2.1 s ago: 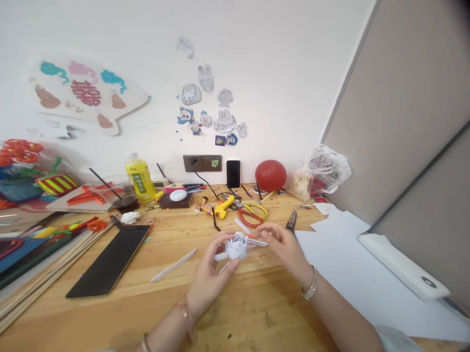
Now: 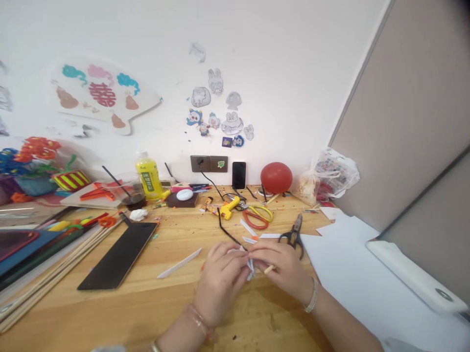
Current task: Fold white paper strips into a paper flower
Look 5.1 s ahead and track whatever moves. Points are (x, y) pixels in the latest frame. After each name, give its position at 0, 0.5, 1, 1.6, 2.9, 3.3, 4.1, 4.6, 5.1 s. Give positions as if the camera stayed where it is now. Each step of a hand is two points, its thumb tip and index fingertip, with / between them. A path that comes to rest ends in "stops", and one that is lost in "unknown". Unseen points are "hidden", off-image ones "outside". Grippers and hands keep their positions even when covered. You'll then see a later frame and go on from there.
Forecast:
white paper flower: (249, 268) (255, 294) (257, 297) (250, 260) (254, 279) (253, 278) (247, 268) (244, 275) (246, 277)
short wooden stick: (267, 270) (265, 259) (261, 260) (279, 262) (281, 267) (269, 261) (263, 259) (260, 257) (263, 255)
left hand: (248, 267)/(254, 264) (255, 280)/(252, 276) (254, 283)/(248, 278) (245, 258)/(248, 246) (246, 263)/(248, 256) (252, 264)/(255, 263) (241, 256)/(249, 257) (245, 256)/(247, 256) (248, 258)/(246, 262)
right hand: (255, 261)/(245, 260) (251, 274)/(253, 271) (250, 278)/(251, 273) (266, 256)/(258, 261) (265, 266)/(260, 254) (254, 259)/(249, 253) (250, 257)/(244, 252) (249, 259)/(247, 255) (250, 261)/(251, 258)

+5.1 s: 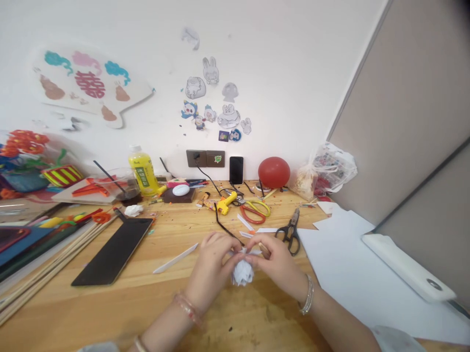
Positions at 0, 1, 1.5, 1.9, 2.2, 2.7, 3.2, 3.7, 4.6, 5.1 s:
white paper flower: (242, 271) (243, 275) (248, 277) (246, 271) (246, 269) (246, 268) (244, 274) (242, 288) (243, 285) (247, 288)
short wooden stick: (259, 249) (252, 261) (261, 252) (260, 252) (262, 254) (264, 260) (259, 259) (253, 252) stops
left hand: (244, 252)/(242, 256) (240, 258)/(241, 260) (243, 256)/(244, 260) (241, 255)/(242, 257) (239, 256)/(243, 256) (236, 258)/(243, 258) (240, 257)/(241, 261) (245, 267)/(240, 262) (242, 264)/(241, 265) (243, 272)/(241, 271)
right hand: (246, 256)/(247, 252) (246, 255)/(239, 258) (246, 253)/(248, 256) (246, 254)/(243, 252) (248, 252)/(245, 252) (247, 252)/(245, 253) (245, 260)/(245, 261) (243, 269)/(245, 267) (241, 268)/(244, 263) (245, 272)/(244, 267)

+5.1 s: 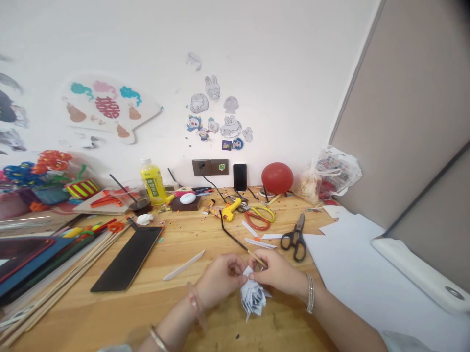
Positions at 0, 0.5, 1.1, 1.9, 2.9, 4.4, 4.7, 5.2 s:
white paper flower: (253, 295) (255, 292) (252, 293) (248, 294) (248, 287) (242, 266) (242, 269) (245, 254)
short wooden stick: (257, 259) (261, 261) (268, 264) (266, 265) (258, 283) (258, 275) (260, 293) (272, 258)
left hand: (249, 279)/(248, 278) (247, 273)/(250, 277) (246, 254)/(248, 267) (250, 269)/(248, 273) (245, 261)/(245, 267) (255, 272)/(247, 245) (251, 275)/(248, 250) (250, 262)/(243, 239)
right hand: (251, 279)/(250, 274) (253, 274)/(254, 271) (252, 272)/(258, 272) (252, 275)/(248, 275) (250, 270)/(248, 275) (252, 259)/(248, 263) (252, 269)/(247, 272) (250, 251)/(254, 262)

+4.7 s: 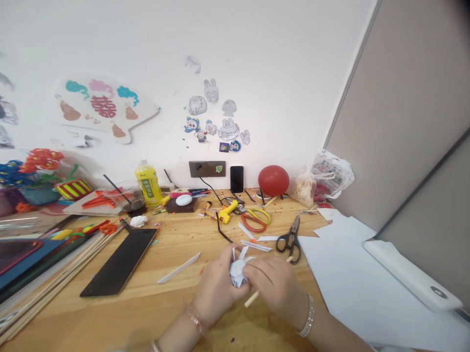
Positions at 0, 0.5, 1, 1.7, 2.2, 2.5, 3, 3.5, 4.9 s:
white paper flower: (238, 272) (241, 256) (243, 250) (244, 256) (243, 258) (246, 255) (240, 265) (238, 270) (236, 264)
short wooden stick: (256, 295) (267, 260) (260, 253) (257, 251) (258, 248) (262, 247) (251, 260) (249, 267) (248, 270)
left hand: (246, 278)/(244, 252) (246, 264)/(239, 242) (239, 263)/(243, 262) (239, 266)/(242, 265) (239, 263)/(243, 267) (241, 264)/(243, 269) (242, 251)/(240, 249) (240, 250)/(248, 261) (235, 248)/(243, 256)
right hand: (248, 272)/(243, 274) (246, 253)/(250, 264) (252, 251)/(251, 255) (251, 253)/(252, 258) (250, 254)/(251, 257) (252, 252)/(252, 253) (243, 266)/(243, 259) (243, 279)/(243, 271) (242, 271)/(241, 268)

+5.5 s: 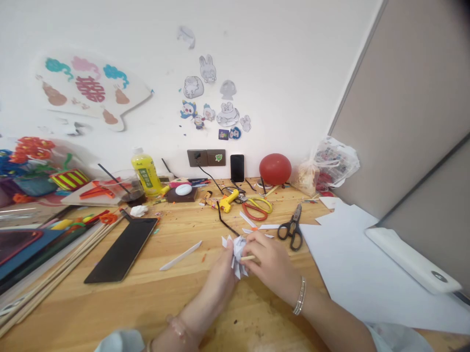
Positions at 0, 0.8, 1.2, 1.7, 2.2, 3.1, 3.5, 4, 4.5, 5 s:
white paper flower: (239, 252) (245, 241) (246, 240) (246, 241) (238, 250) (231, 258) (235, 266) (244, 271) (248, 253) (251, 266)
short wooden stick: (248, 258) (260, 253) (263, 247) (264, 251) (261, 268) (254, 268) (261, 252) (264, 251) (270, 262) (268, 243)
left hand: (239, 238)/(246, 247) (240, 240)/(241, 247) (248, 250)/(247, 263) (251, 250)/(248, 260) (238, 239)/(247, 246) (234, 240)/(237, 245) (232, 238)/(249, 255) (241, 250)/(251, 252) (241, 255)/(247, 242) (248, 249)/(249, 251)
right hand: (244, 257)/(243, 260) (254, 247)/(252, 254) (260, 244)/(256, 248) (261, 245)/(257, 250) (250, 254)/(239, 246) (239, 266)/(237, 253) (251, 255)/(246, 238) (246, 251)/(244, 250) (257, 249)/(254, 252) (254, 245)/(257, 247)

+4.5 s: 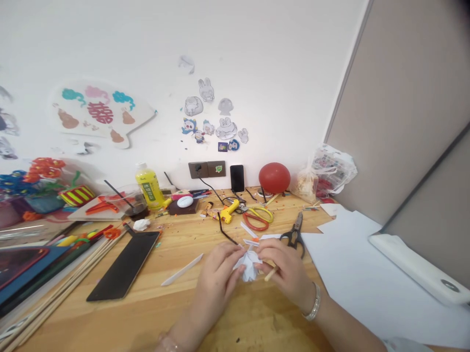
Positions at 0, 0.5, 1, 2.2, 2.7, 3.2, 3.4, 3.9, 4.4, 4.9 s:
white paper flower: (249, 265) (253, 278) (251, 273) (252, 259) (252, 262) (246, 261) (247, 260) (252, 267) (249, 261) (251, 276)
short wooden stick: (271, 274) (269, 254) (270, 253) (278, 247) (278, 255) (272, 260) (273, 261) (276, 262) (280, 250) (273, 275)
left hand: (242, 268)/(248, 253) (249, 261)/(251, 263) (247, 258)/(243, 262) (242, 254)/(240, 243) (240, 255)/(239, 244) (236, 250)/(234, 241) (237, 254)/(238, 250) (241, 258)/(242, 250) (240, 254)/(242, 250) (247, 269)/(253, 264)
right hand: (257, 261)/(255, 264) (256, 257)/(258, 259) (259, 254)/(256, 252) (260, 247)/(263, 242) (262, 252)/(257, 250) (264, 259)/(252, 253) (271, 258)/(252, 248) (257, 256)/(253, 251) (255, 250)/(256, 245) (251, 270)/(242, 264)

